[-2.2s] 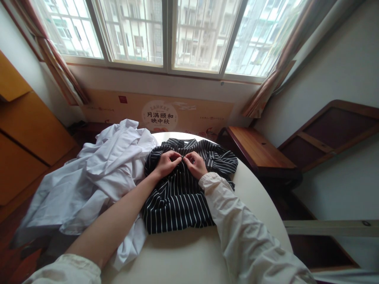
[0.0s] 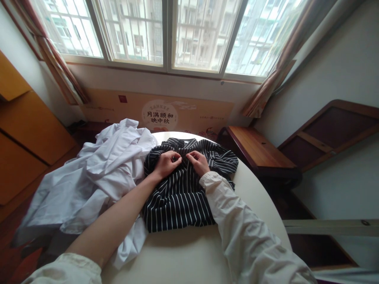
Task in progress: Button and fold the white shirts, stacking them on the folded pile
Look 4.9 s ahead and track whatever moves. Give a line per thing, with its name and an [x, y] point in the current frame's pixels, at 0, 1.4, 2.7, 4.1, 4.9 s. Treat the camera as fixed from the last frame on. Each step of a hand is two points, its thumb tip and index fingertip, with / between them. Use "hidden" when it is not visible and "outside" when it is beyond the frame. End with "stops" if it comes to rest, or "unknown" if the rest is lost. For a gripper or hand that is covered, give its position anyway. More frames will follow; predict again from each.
black shirt with white stripes: [184, 181] [185, 177] [184, 176] stops

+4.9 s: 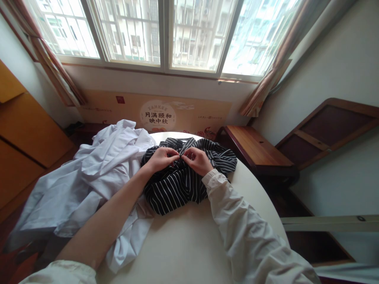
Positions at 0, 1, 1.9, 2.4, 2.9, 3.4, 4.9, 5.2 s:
left hand: [181, 157]/[181, 158] [182, 158]/[183, 157] [171, 169]/[175, 167] [182, 181]/[180, 172] [178, 176]/[175, 175] [172, 171]/[178, 173] [179, 165]/[181, 166] [179, 163]/[181, 165]
right hand: [182, 157]/[184, 158] [183, 155]/[182, 158] [204, 139]/[203, 144] [193, 150]/[197, 142] [184, 176]/[184, 174] [180, 174]/[183, 174] [180, 162]/[183, 166] [182, 162]/[182, 165]

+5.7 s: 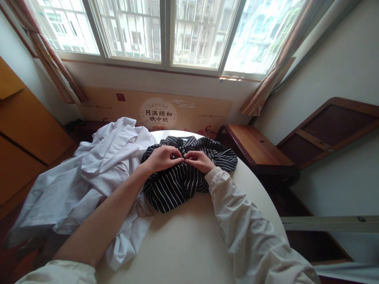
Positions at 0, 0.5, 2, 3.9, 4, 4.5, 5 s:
black shirt with white stripes: [182, 173] [183, 173] [186, 178] [115, 158] [115, 167] [105, 175] [94, 181]
left hand: [182, 160]/[182, 159] [182, 162]/[182, 160] [176, 150]/[168, 141] [116, 112]/[112, 107] [119, 129]/[118, 125] [128, 133]/[120, 122] [128, 136]/[120, 127]
right hand: [183, 161]/[183, 160] [182, 162]/[182, 161] [205, 148]/[211, 139] unknown

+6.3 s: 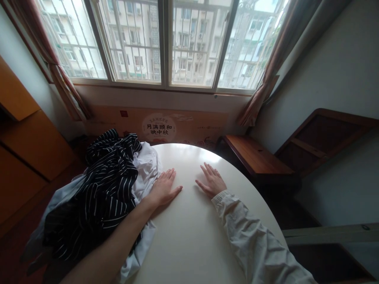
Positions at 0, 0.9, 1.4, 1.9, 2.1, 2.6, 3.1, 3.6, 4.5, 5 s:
black shirt with white stripes: [104, 189] [112, 203] [113, 202] [112, 203] [112, 202] [113, 204] [102, 199] stops
left hand: [181, 187]/[178, 172] [136, 160]/[124, 150] [141, 149]/[134, 152] [150, 165]/[144, 161] [149, 159]/[142, 152] [153, 170]/[153, 155] [185, 183]/[180, 171] [179, 184]/[176, 170] stops
right hand: [197, 180]/[201, 166] [197, 180]/[200, 168] [186, 189]/[185, 181] [132, 221]/[132, 209] [161, 203]/[159, 194] [206, 177]/[208, 167] [201, 181]/[203, 167] [193, 181]/[195, 169] stops

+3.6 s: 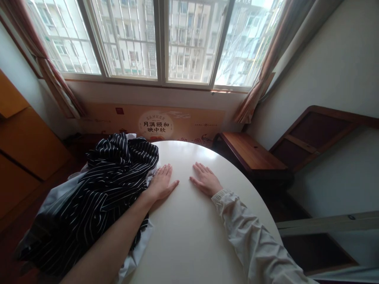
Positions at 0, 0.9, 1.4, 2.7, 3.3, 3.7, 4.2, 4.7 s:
black shirt with white stripes: [98, 197] [98, 197] [98, 197] [112, 195] [165, 178] [179, 192] [180, 193] [183, 191]
left hand: [177, 181]/[173, 167] [177, 180]/[172, 167] [177, 180]/[172, 168] [109, 157]/[108, 154] [147, 137]/[146, 139] [159, 166]/[164, 160] [170, 180]/[168, 180] [168, 179]/[165, 179]
right hand: [191, 177]/[192, 166] [190, 176]/[193, 165] [190, 176]/[193, 165] [156, 149]/[158, 151] [210, 126]/[211, 130] [211, 161]/[214, 153] [199, 180]/[200, 179] [218, 169]/[219, 176]

